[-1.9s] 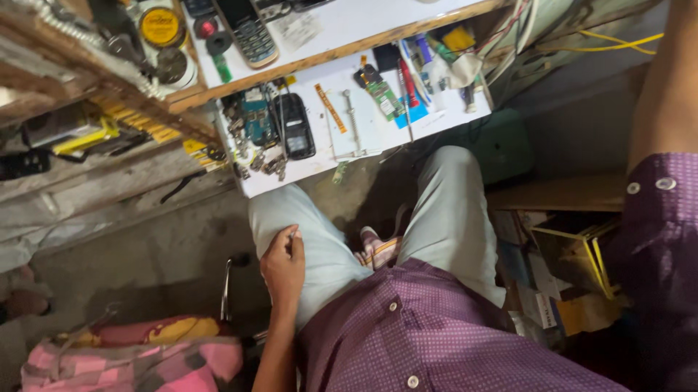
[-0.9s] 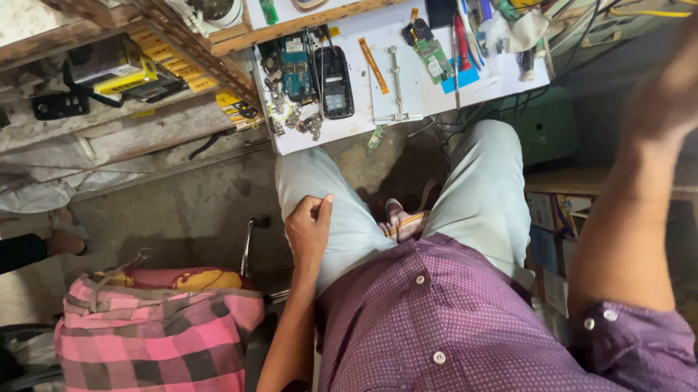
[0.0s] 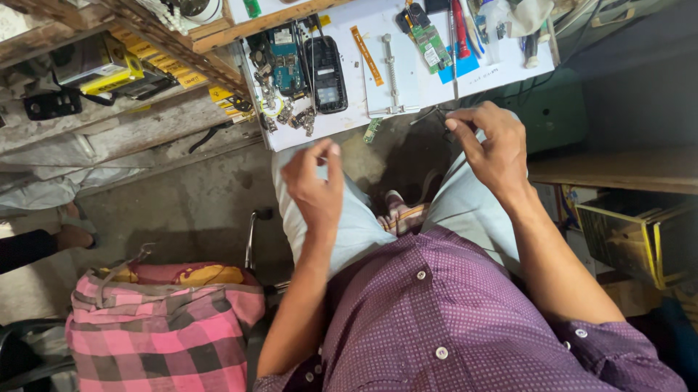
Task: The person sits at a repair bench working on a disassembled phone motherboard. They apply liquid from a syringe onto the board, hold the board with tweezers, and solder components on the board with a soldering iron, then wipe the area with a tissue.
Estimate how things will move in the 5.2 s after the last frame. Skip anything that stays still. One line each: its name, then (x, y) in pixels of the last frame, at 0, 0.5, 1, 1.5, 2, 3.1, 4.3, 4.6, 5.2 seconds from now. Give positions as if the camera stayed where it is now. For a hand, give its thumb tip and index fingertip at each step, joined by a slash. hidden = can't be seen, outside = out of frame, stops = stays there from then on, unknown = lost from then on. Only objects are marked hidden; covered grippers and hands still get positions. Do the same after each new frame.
metal tweezers: (306, 61) (309, 63) (322, 80) (347, 166) (357, 175) (365, 165) (364, 147) (368, 134) (357, 129)
small narrow green circuit board: (372, 131) (372, 131) (372, 131) (372, 131) (372, 131) (379, 130) (390, 110) (397, 101) (392, 100)
metal circuit board clamp: (390, 75) (390, 75) (390, 75) (390, 75) (390, 75) (390, 75) (376, 45) (365, 46) (365, 46)
left hand: (336, 147)/(329, 142) (321, 86)/(304, 91) (316, 120)/(311, 120) (343, 184)/(351, 173) (355, 184)/(361, 178) (365, 170)/(371, 175) (363, 152)/(367, 159) (367, 140)/(367, 148) (362, 133)/(360, 138)
right hand: (449, 123)/(454, 117) (442, 127)/(445, 121) (442, 129)/(444, 122) (440, 125)/(441, 118) (442, 123)/(443, 114) (432, 118)/(432, 107) (408, 59)/(406, 54) (440, 68)/(440, 56) (467, 151)/(467, 141)

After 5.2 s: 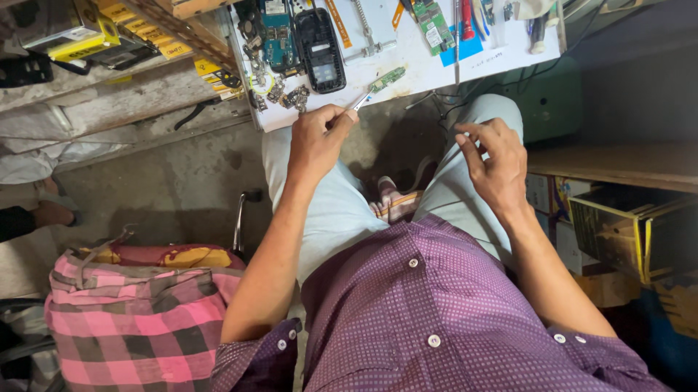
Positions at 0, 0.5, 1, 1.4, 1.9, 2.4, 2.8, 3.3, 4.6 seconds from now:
metal tweezers: (349, 110) (343, 109) (348, 113) (357, 130) (357, 146) (419, 126) (438, 110) (463, 2) outside
left hand: (353, 113)/(351, 118) (347, 116)/(340, 109) (351, 119)/(346, 113) (364, 137)/(354, 130) (362, 151)/(354, 147) (415, 126)/(412, 121) (434, 110)/(434, 103) (377, 162)/(383, 150) (372, 184)/(365, 199)
right hand: (458, 138)/(459, 127) (448, 150)/(447, 140) (435, 164)/(433, 154) (429, 168)/(427, 157) (424, 174)/(422, 162) (428, 149)/(426, 131) (434, 128)/(427, 115) (463, 40)/(477, 17) (501, 77)/(512, 93)

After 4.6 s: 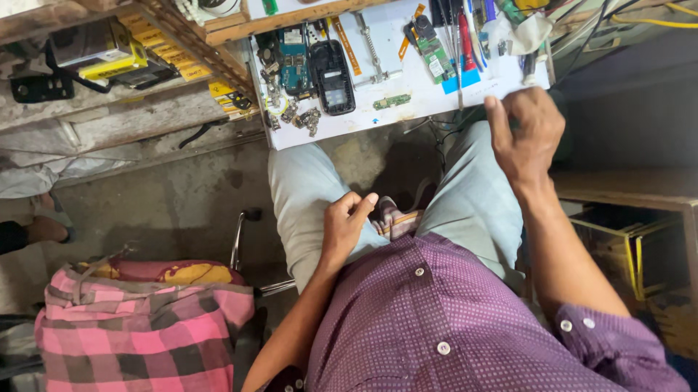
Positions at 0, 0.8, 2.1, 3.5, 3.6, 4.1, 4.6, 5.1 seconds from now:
metal tweezers: (449, 30) (449, 30) (449, 30) (449, 30) (449, 30) (449, 30) (449, 30) (413, 70)
white syringe with purple label: (494, 26) (500, 6) (451, 160) (495, 115) (495, 115) (496, 118) (594, 105) (582, 112)
left hand: (373, 198)/(366, 212) (368, 181)/(364, 192) (427, 148)/(437, 137) (456, 128)/(465, 127) (456, 127)/(464, 130) (460, 136)/(466, 132) (457, 48)/(446, 51) (468, 12)/(446, 14)
right hand: (494, 99)/(504, 113) (490, 32)/(493, 21) (475, 160)/(456, 147) (503, 121)/(596, 100) (499, 120)/(599, 99) (499, 118)/(597, 93) (595, 113)/(692, 120) (578, 125)/(685, 122)

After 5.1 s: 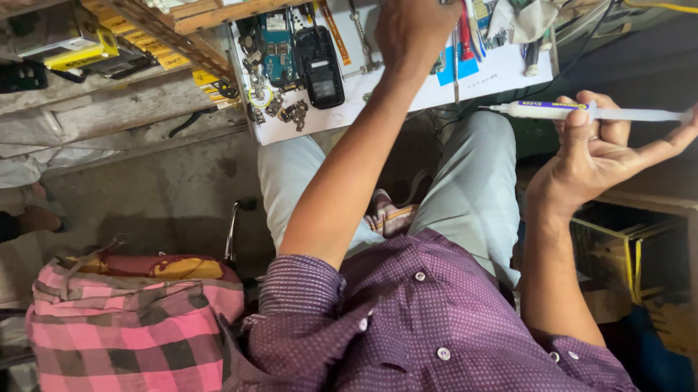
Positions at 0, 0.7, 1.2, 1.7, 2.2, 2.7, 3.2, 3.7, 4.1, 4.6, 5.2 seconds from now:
metal tweezers: (399, 62) (339, 124) (330, 117) (338, 123) stops
white syringe with purple label: (578, 112) (501, 91) (462, 82) (475, 86) (461, 81) (450, 82) (449, 81) stops
left hand: outside/(436, 1) (345, 126)/(338, 119) (338, 123)/(331, 117) (343, 132)/(336, 127) stops
right hand: (573, 126)/(687, 125) (495, 101)/(609, 74) (457, 93)/(560, 65) (471, 100)/(570, 76) (455, 92)/(553, 67) (445, 89)/(533, 66) (442, 88)/(527, 64) (441, 84)/(526, 62) (444, 86)/(531, 62) stops

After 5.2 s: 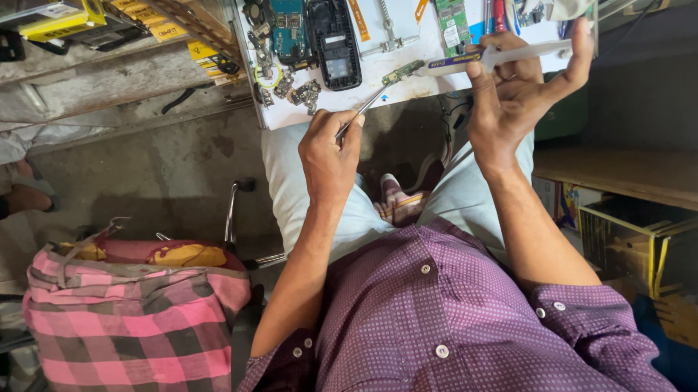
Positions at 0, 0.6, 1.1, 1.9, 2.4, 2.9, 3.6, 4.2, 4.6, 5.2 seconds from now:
metal tweezers: (361, 110) (360, 111) (361, 112) (361, 112) (361, 110) (360, 112) (365, 121) (351, 126) (349, 129) (367, 134)
white syringe with purple label: (482, 60) (486, 64) (485, 60) (482, 60) (484, 58) (540, 64) (572, 39) (530, 1) (524, 3) outside
left hand: (359, 118)/(355, 113) (359, 118)/(354, 114) (359, 118)/(354, 115) (359, 119)/(354, 116) (360, 118)/(355, 115) (361, 118)/(352, 115) (361, 134)/(355, 128) (348, 142)/(350, 132) (350, 144)/(349, 136) (368, 145)/(366, 136)
right hand: (473, 67)/(577, 46) (475, 70)/(582, 51) (473, 67)/(581, 46) (471, 67)/(576, 45) (471, 66)/(575, 40) (533, 77)/(651, 47) (548, 48)/(554, 45) (547, 16)/outside (534, 16)/outside (558, 57)/(542, 33)

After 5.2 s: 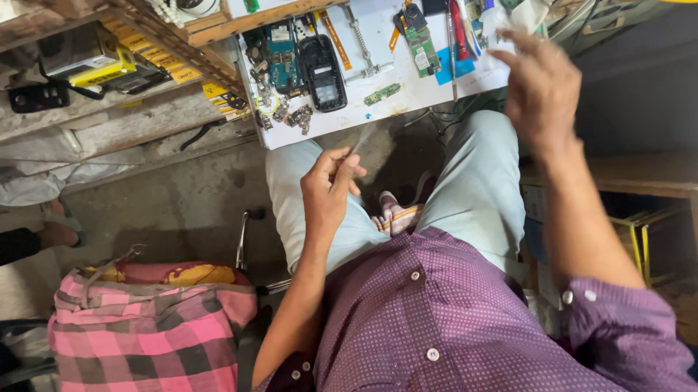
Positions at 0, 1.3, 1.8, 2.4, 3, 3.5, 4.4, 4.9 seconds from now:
metal tweezers: (354, 149) (363, 157) (328, 113) (327, 108) (329, 108) (326, 108) (318, 108) (318, 111)
left hand: (356, 158)/(354, 151) (377, 158)/(373, 153) (341, 110)/(334, 107) (346, 103)/(339, 103) (347, 104)/(341, 104) (345, 105)/(341, 105) (335, 106)/(327, 102) (335, 109)/(327, 105)
right hand: (511, 76)/(492, 56) (402, 172)/(400, 164) (426, 174)/(424, 167) (425, 172)/(422, 165) (485, 137)/(485, 131) outside unknown

